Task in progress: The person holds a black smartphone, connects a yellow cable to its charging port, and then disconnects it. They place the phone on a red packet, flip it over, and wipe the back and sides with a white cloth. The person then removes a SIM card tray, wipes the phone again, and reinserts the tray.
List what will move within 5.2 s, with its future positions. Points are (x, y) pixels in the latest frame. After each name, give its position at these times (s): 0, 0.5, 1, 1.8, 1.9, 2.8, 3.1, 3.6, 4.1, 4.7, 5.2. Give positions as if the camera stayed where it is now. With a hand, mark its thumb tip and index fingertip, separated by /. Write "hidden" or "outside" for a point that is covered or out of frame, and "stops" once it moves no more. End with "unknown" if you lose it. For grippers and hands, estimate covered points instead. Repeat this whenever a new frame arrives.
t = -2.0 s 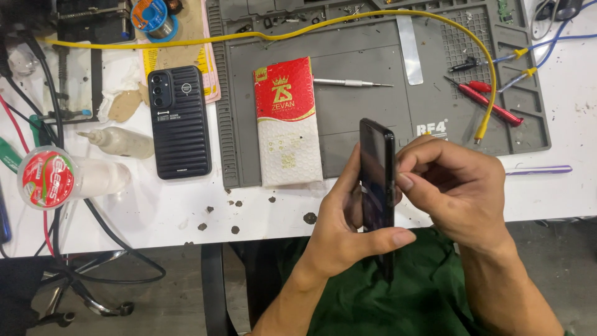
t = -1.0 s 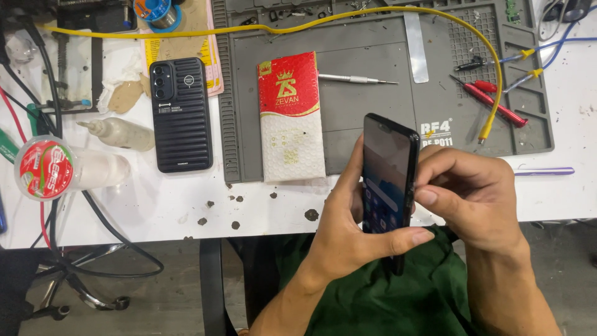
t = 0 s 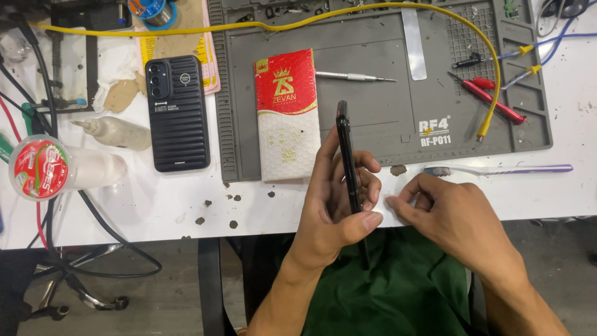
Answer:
black Oppo smartphone: (352, 182) (370, 193) (371, 195) (380, 194) (377, 185) (354, 193) (357, 191) stops
left hand: (377, 216)/(342, 129) (383, 251)/(394, 166) (384, 252)/(392, 160) (395, 247)/(371, 134) (402, 240)/(355, 130) (368, 195)/(383, 166) (376, 197)/(391, 174) (372, 206)/(375, 193) (369, 204)/(376, 185) (372, 204)/(376, 185) (375, 209)/(380, 191)
right hand: (393, 205)/(411, 210) (387, 213)/(389, 200) (387, 215)/(391, 213) (405, 217)/(414, 219) (412, 233)/(419, 235) (417, 194)/(422, 204) (401, 185)/(420, 173) (377, 183)/(398, 175) (373, 183)/(398, 168) (379, 184)/(393, 176) (390, 177)/(395, 176)

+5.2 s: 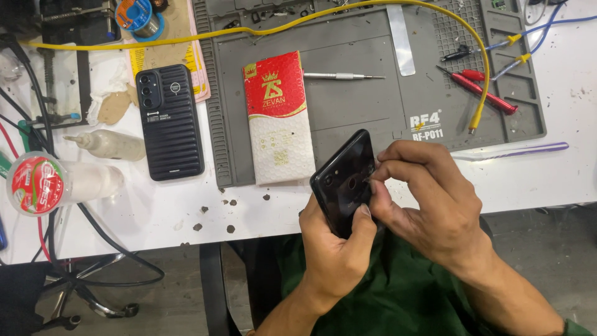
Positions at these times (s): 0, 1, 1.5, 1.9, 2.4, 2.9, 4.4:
black Oppo smartphone: (347, 190) (344, 200) (358, 221) (350, 212) (347, 210) (349, 217) (314, 190)
left hand: (364, 206)/(368, 188) (357, 211)/(361, 205) (362, 216)/(387, 193) (361, 210)/(367, 170) (359, 212)/(354, 181) (357, 213)/(370, 180) (329, 188)/(325, 169)
right hand: (377, 174)/(382, 172) (391, 182)/(395, 148) (405, 177)/(410, 170) (401, 184)/(399, 168) (408, 175)/(395, 184) (415, 182)/(418, 176) (406, 197)/(402, 195)

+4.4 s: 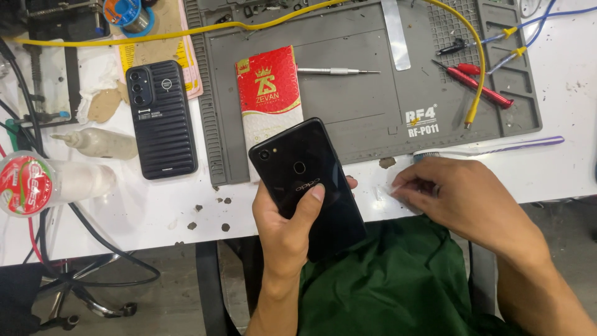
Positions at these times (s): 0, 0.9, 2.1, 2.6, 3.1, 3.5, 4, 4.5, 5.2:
black Oppo smartphone: (309, 189) (307, 184) (264, 192) (279, 188) (323, 180) (320, 169) (328, 197) (326, 182) (292, 182)
white tissue cloth: hidden hidden hidden hidden hidden (365, 171) (356, 120) (346, 151) (306, 118)
left hand: (323, 187)/(320, 167) (308, 186)/(316, 152) (238, 179)/(246, 127) (252, 177)/(266, 115) (277, 166)/(316, 107) (280, 169)/(331, 127) (280, 171)/(323, 129) (272, 166)/(326, 123) (248, 176)/(287, 127)
right hand: (403, 194)/(399, 192) (396, 202)/(404, 192) outside unknown

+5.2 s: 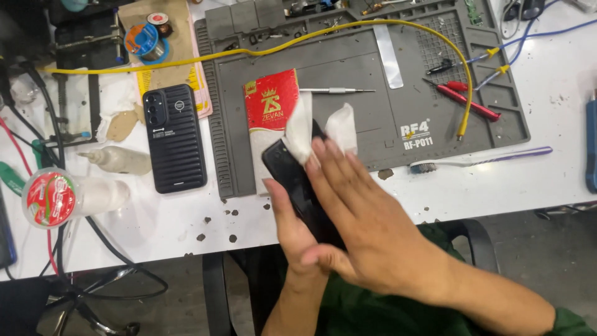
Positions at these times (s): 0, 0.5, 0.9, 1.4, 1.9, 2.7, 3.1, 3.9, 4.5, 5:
black Oppo smartphone: (306, 191) (304, 169) (297, 176) (343, 167) (291, 181) (307, 188) (326, 187) (346, 197) (292, 166) (239, 171)
white tissue cloth: (319, 133) (320, 206) (319, 215) (378, 201) (425, 191) (454, 194) (445, 183) (382, 133) (318, 173) (360, 193)
left hand: (266, 186)/(301, 141) (260, 171)/(316, 130) (248, 171)/(303, 132) (296, 186)/(310, 142) (236, 187)/(318, 148) (257, 190)/(330, 152) (283, 180)/(347, 147) (302, 202)/(331, 160) (239, 183)/(314, 142) (173, 177)/(225, 125)
right hand: (307, 268)/(309, 167) (338, 298)/(324, 232) (349, 268)/(325, 240) (391, 227)/(390, 192) (447, 182)/(439, 175) (475, 170)/(473, 178) (490, 173)/(477, 156) (326, 285)/(327, 167) (316, 306)/(297, 207) (396, 197)/(369, 196)

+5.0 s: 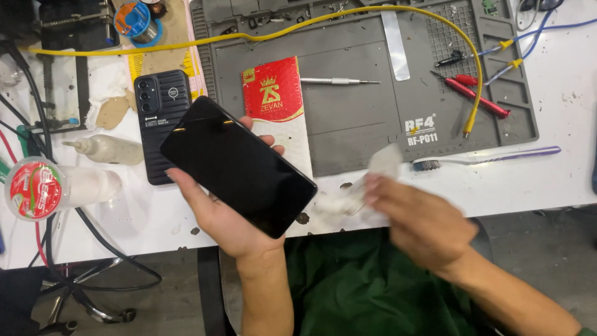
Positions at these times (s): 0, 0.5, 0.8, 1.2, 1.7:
black Oppo smartphone: (239, 168) (312, 157) (363, 114) (371, 136) (353, 120)
white tissue cloth: (362, 194) (558, 74) stops
red and white Zevan packet: (276, 117) (276, 117) (276, 117) (267, 120) (258, 113)
left hand: (171, 173)/(226, 120) (262, 150)/(305, 113) (340, 126)/(346, 96) (283, 138)/(255, 97) (308, 144)/(293, 82)

